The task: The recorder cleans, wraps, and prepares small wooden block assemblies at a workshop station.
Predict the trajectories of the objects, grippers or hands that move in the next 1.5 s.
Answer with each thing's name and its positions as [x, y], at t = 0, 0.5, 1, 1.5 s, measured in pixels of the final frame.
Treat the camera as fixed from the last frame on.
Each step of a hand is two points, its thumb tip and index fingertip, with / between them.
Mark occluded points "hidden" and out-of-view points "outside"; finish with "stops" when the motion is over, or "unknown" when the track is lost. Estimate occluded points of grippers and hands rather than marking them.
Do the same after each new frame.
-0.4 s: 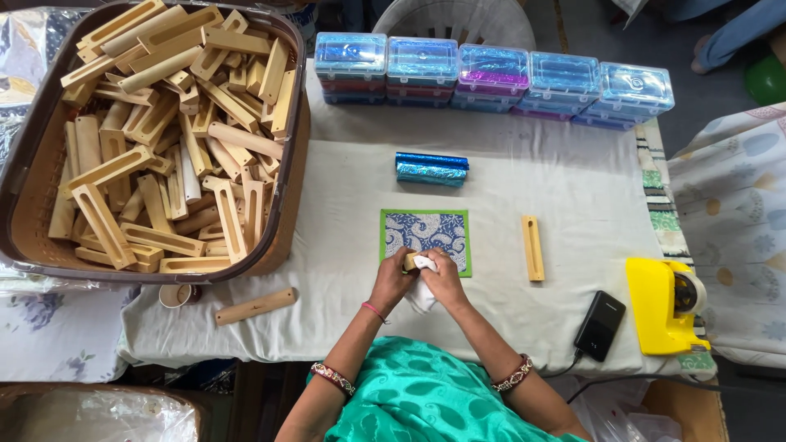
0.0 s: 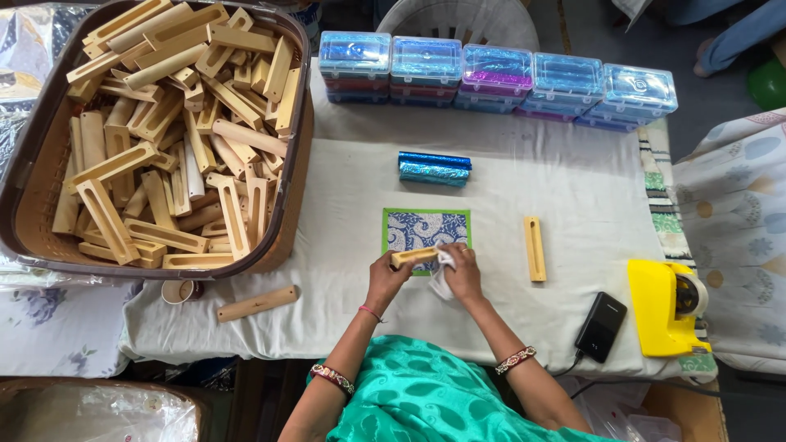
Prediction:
slotted wooden block: [415, 255] [421, 251] [418, 253] [430, 249]
white wiping cloth: [441, 275] [401, 270] [437, 271] [411, 266]
left hand: [414, 261]/[407, 260] [392, 247]/[402, 267] [400, 256]/[402, 266] [407, 263]/[406, 248]
right hand: [448, 265]/[439, 248] [411, 287]/[401, 254] [447, 255]/[448, 237] [419, 281]/[408, 252]

